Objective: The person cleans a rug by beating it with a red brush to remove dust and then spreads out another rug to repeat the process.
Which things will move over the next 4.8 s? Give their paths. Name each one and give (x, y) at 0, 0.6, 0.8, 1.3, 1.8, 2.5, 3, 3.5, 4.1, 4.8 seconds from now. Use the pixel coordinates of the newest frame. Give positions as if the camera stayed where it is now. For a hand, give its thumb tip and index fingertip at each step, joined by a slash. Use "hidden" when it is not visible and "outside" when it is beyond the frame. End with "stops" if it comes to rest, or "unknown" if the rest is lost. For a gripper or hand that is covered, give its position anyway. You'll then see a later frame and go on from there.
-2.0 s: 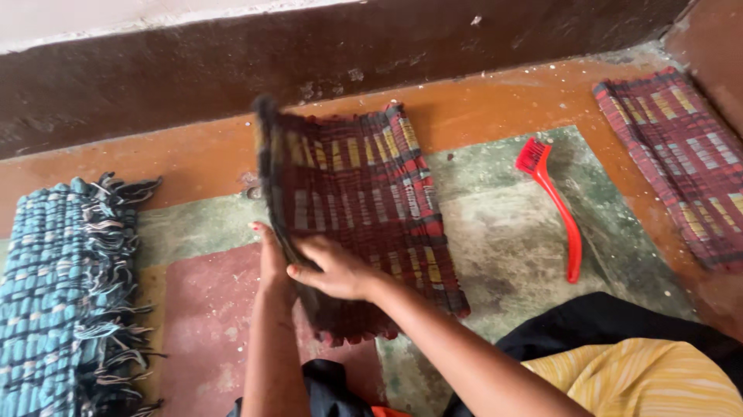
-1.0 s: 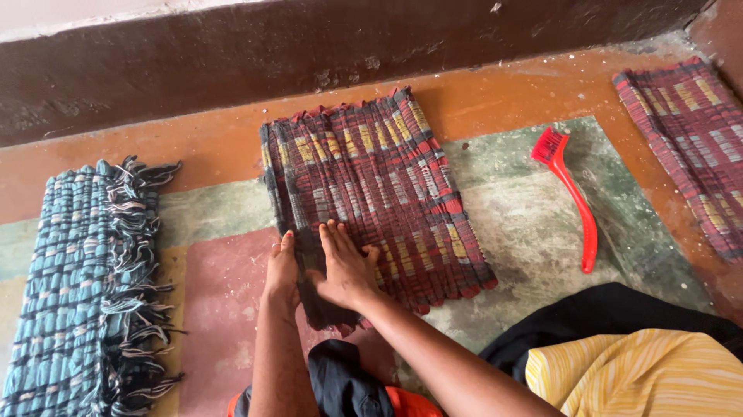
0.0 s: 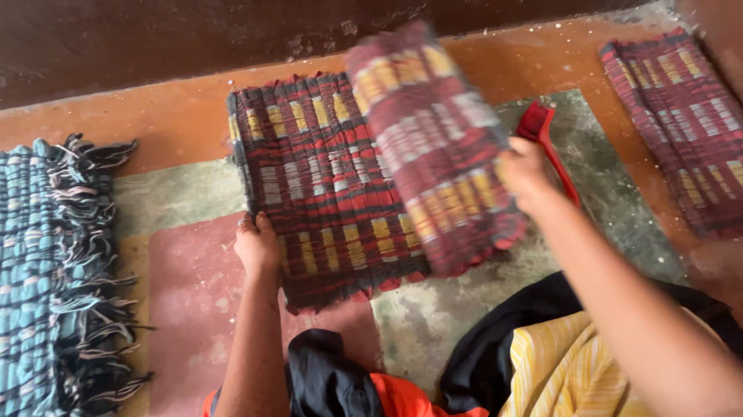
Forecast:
red, black and yellow checked rug: (374, 180) (408, 168) (412, 170) (394, 173) stops
red long-handled brush: (555, 160) (555, 160) (555, 160) (555, 160) (604, 154) (456, 143) (423, 146) (370, 202) (328, 204) (321, 210)
left hand: (261, 214)/(255, 213) (248, 226)/(227, 201) (289, 219)/(287, 185) (306, 218)/(281, 190) (303, 221)/(278, 192) (300, 223)/(277, 194) (299, 222)/(276, 193) (303, 225)/(278, 198) stops
right hand: (504, 157)/(493, 149) (575, 167)/(587, 143) (507, 171)/(526, 146) (522, 167)/(538, 140) (600, 196)/(635, 171) (488, 172)/(498, 180) (464, 178)/(451, 139) (386, 249)/(379, 221) (345, 238)/(348, 204) (350, 243)/(327, 215)

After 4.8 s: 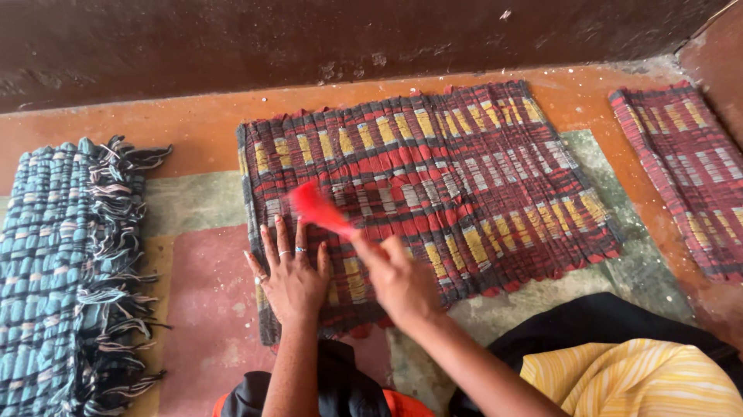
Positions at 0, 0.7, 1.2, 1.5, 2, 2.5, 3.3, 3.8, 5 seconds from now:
red long-handled brush: (346, 232) (375, 213) (395, 220) (395, 220) (395, 220) (395, 220) (395, 220) (395, 220) (427, 212)
folded maroon checked rug: (690, 174) (690, 174) (690, 174) (690, 174) (690, 174) (650, 155) (655, 159) (648, 164) (648, 164)
left hand: (322, 245)/(297, 216) (362, 231)/(321, 210) (544, 240)/(546, 197) (595, 227)/(593, 185) (606, 218)/(605, 174) (605, 211)/(608, 177) (585, 222)/(576, 188) (436, 214)/(418, 183) (335, 244)/(321, 212)
right hand: (369, 266)/(350, 237) (406, 246)/(399, 214) (567, 226)/(587, 191) (613, 222)/(651, 197) (636, 220)/(644, 205) (613, 212)/(612, 195) (606, 208)/(606, 189) (476, 237)/(491, 205) (435, 238)/(438, 215)

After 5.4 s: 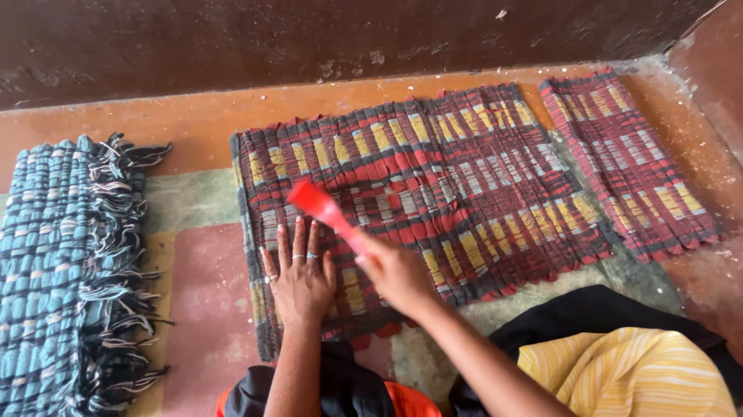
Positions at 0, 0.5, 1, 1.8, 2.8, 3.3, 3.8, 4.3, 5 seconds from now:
red long-handled brush: (346, 234) (344, 237) (421, 186) (400, 199) (367, 220) (389, 205) (439, 184) (462, 176) (416, 184)
right hand: (358, 263)/(352, 234) (379, 267)/(374, 229) (430, 227)/(432, 195) (417, 231)/(411, 200) (401, 252)/(392, 219) (419, 237)/(416, 209) (440, 220)/(449, 189) (462, 208)/(471, 180) (427, 224)/(429, 193)

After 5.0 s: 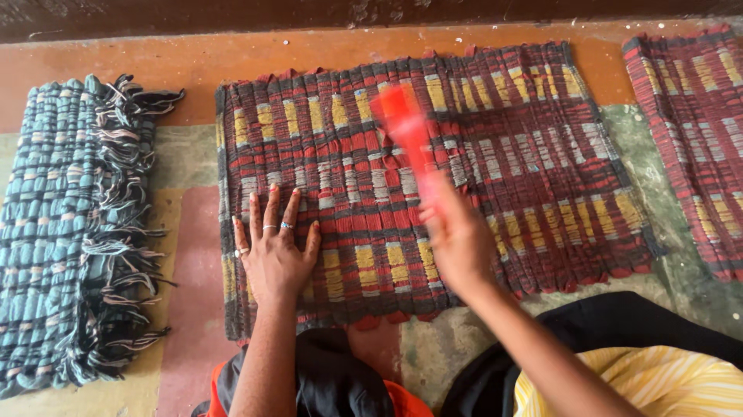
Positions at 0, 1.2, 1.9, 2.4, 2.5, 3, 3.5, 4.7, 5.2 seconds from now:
red long-handled brush: (423, 162) (387, 175) (313, 222) (392, 185) (333, 225) (434, 174) (548, 134) (554, 139) (505, 142)
left hand: (317, 225)/(294, 189) (314, 224)/(293, 188) (315, 227)/(278, 194) (318, 223)/(284, 187) stops
right hand: (431, 210)/(436, 174) (406, 231)/(403, 191) (355, 256)/(347, 217) (407, 236)/(403, 198) (383, 261)/(368, 228) (453, 223)/(453, 186) (541, 172)/(551, 143) (540, 171)/(555, 144) (502, 181)/(501, 155)

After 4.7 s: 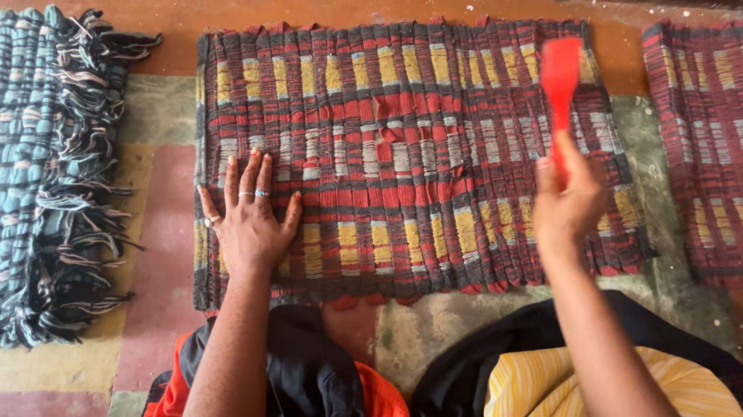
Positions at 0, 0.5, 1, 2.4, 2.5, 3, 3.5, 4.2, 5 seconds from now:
red long-handled brush: (561, 125) (507, 124) (388, 163) (485, 136) (469, 132) (503, 127) (479, 131) (482, 128) (343, 193)
right hand: (542, 160)/(562, 131) (499, 167)/(501, 138) (413, 202)/(409, 166) (486, 162)/(500, 143) (462, 179)/(482, 153) (483, 170)/(493, 139) (476, 172)/(478, 146) (476, 175)/(479, 145) (396, 225)/(374, 210)

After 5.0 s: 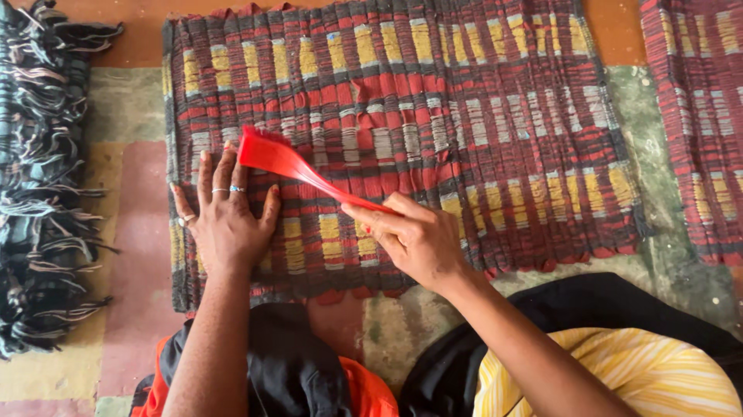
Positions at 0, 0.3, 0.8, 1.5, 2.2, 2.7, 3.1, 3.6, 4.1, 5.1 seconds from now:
red long-handled brush: (325, 186) (476, 115) (431, 121) (472, 108) (389, 125) (465, 107) (417, 120) (435, 116) (409, 122) (449, 101)
right hand: (382, 218)/(358, 203) (475, 152)/(480, 127) (446, 165)/(445, 139) (471, 152)/(476, 128) (407, 186)/(402, 157) (471, 146)/(477, 122) (437, 172)/(433, 145) (451, 162)/(446, 137) (426, 181)/(416, 160) (451, 160)/(451, 132)

